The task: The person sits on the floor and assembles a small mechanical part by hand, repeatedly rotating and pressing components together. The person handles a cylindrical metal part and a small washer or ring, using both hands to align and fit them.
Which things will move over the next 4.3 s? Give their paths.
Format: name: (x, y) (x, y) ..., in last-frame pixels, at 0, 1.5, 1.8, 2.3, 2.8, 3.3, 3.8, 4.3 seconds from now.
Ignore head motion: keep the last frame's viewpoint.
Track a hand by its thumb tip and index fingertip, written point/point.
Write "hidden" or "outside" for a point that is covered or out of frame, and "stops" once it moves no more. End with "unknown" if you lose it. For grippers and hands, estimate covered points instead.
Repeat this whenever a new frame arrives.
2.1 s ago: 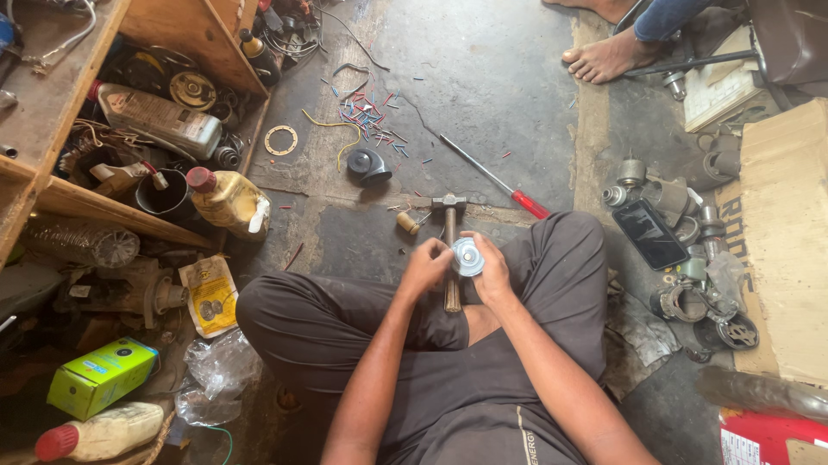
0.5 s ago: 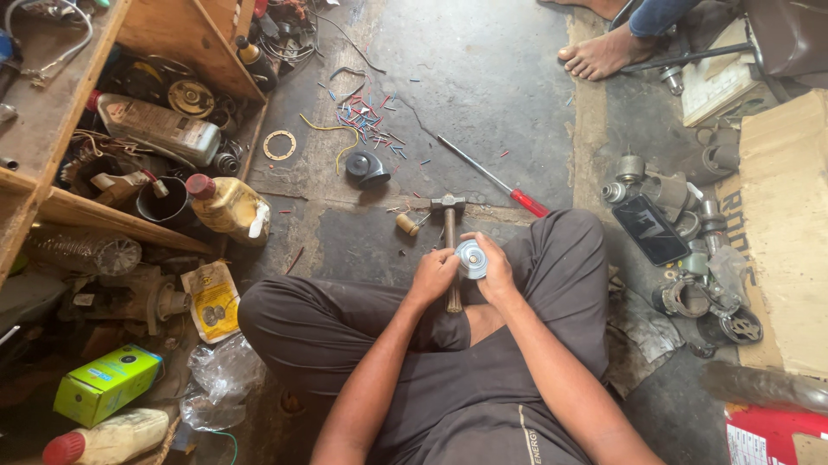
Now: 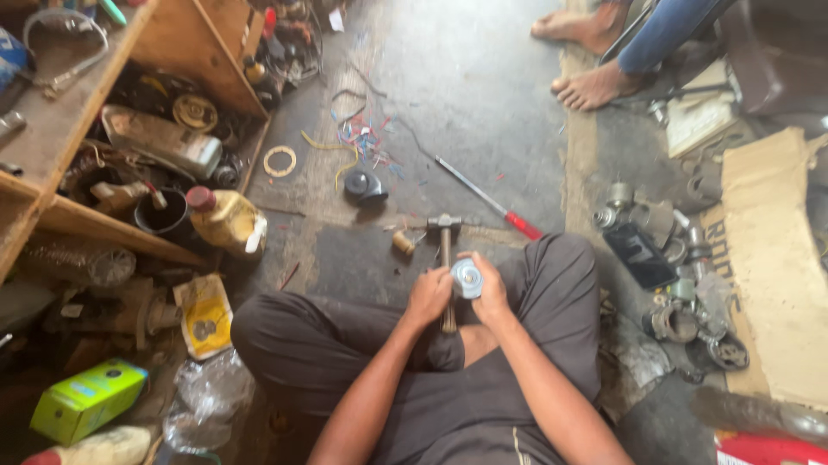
round silver metal disc assembly: (467, 278) (449, 264) (443, 271) stops
left hand: (449, 273)/(450, 279) (447, 261)/(439, 255) (450, 266)/(438, 257) (452, 270)/(435, 262) stops
right hand: (479, 253)/(463, 254) (466, 263)/(458, 247) (452, 273)/(448, 252) (458, 269)/(448, 256) (451, 276)/(446, 259) (454, 274)/(445, 259) (451, 276)/(447, 260) (463, 263)/(445, 257)

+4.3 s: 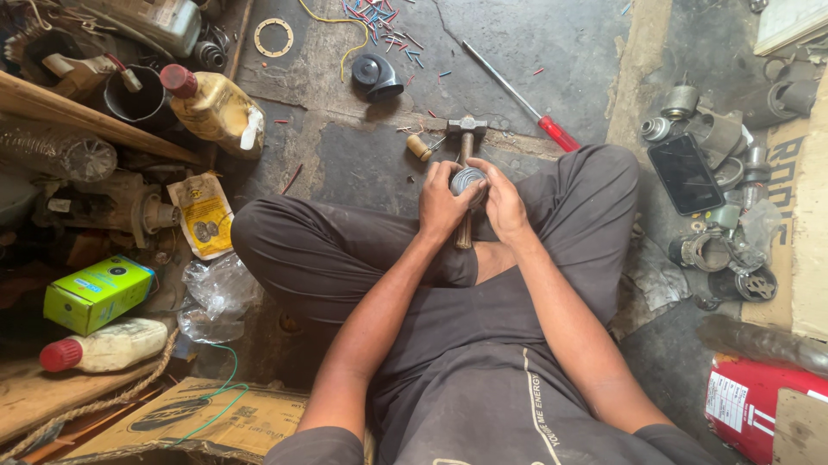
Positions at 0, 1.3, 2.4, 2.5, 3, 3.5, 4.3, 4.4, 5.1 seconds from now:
round silver metal disc assembly: (468, 183) (471, 183) (468, 180) (469, 181) (472, 180) (472, 182) (488, 167) (489, 169) (492, 178)
left hand: (483, 183)/(461, 171) (478, 184)/(463, 171) (479, 181)/(463, 169) (479, 181)/(463, 170) (479, 181)/(463, 167) (472, 170)/(463, 171) (475, 175)/(472, 170) (474, 175)/(472, 171) (479, 179)/(471, 183)
right hand: (492, 171)/(471, 163) (476, 184)/(473, 161) (481, 179)/(474, 163) (481, 178)/(474, 163) (479, 180)/(475, 163) (493, 169)/(476, 159) (499, 166)/(492, 157) stops

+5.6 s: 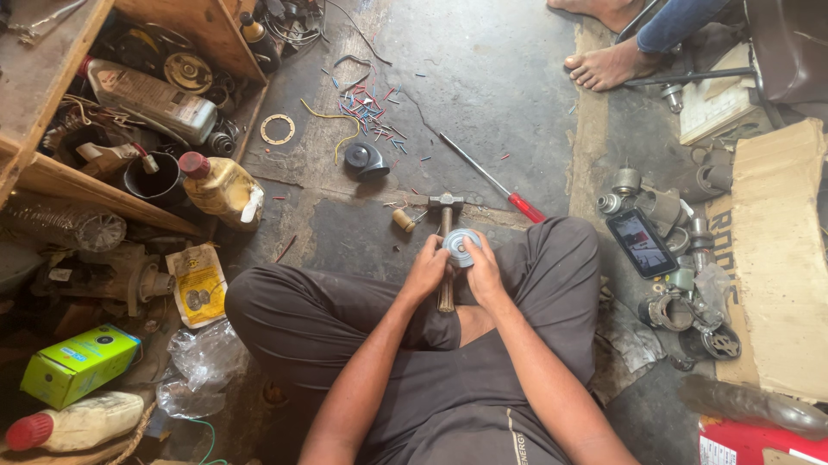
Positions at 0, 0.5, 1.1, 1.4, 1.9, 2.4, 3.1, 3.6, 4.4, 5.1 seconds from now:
right hand: (470, 239)/(463, 231) (456, 246)/(453, 235) (457, 246)/(454, 237) (452, 249)/(451, 238) (463, 244)/(452, 241) (471, 241)/(458, 241) (473, 241)/(461, 240) (459, 247)/(450, 244) (476, 243)/(460, 241) (453, 255)/(456, 235)

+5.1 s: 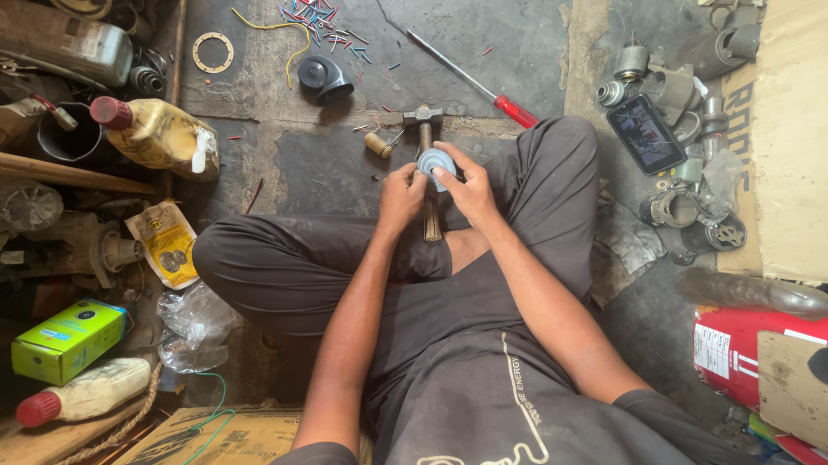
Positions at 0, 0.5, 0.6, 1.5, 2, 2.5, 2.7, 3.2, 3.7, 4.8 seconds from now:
left hand: (420, 169)/(425, 170) (421, 168)/(415, 169) (421, 170)/(415, 170) (431, 167)/(424, 174) (427, 176)/(423, 180) (422, 180)/(419, 182) (426, 179)/(427, 183) (425, 180)/(425, 188) (435, 174)/(431, 191) (429, 179)/(434, 183)
right hand: (435, 171)/(437, 146) (433, 179)/(434, 153) (433, 181)/(434, 154) (454, 159)/(450, 142) (453, 160)/(448, 147) (442, 173)/(438, 157) (446, 169)/(439, 154) (450, 166)/(441, 154) (461, 155)/(450, 145) (459, 156)/(448, 146)

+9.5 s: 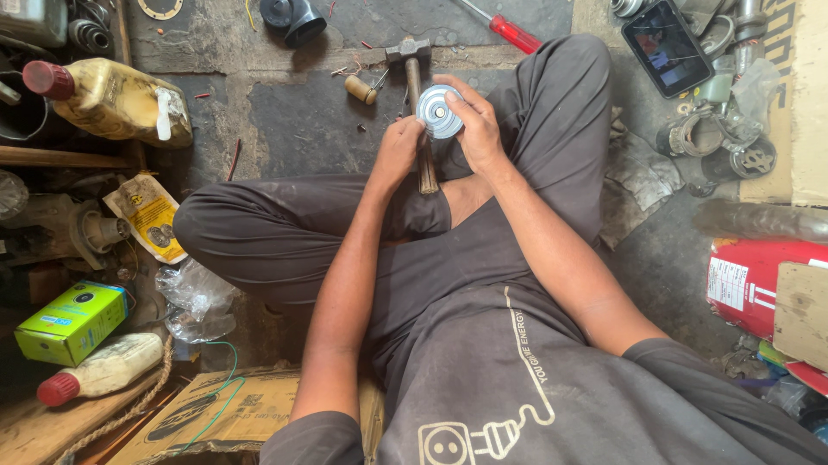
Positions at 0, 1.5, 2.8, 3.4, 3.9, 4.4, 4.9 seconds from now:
round silver metal disc assembly: (440, 111) (413, 118) (417, 116) (416, 117) (413, 125) (422, 130) (425, 137)
left hand: (420, 120)/(420, 141) (398, 113)/(390, 115) (402, 107)/(399, 108) (395, 112)/(395, 116) (395, 112)/(390, 110) (407, 108)/(403, 104) (417, 119)/(409, 115)
right hand: (450, 96)/(437, 81) (422, 133)/(419, 101) (420, 129)/(430, 91) (419, 129)/(427, 91) (427, 118)/(425, 92) (429, 111)/(409, 108) (432, 111)/(410, 115)

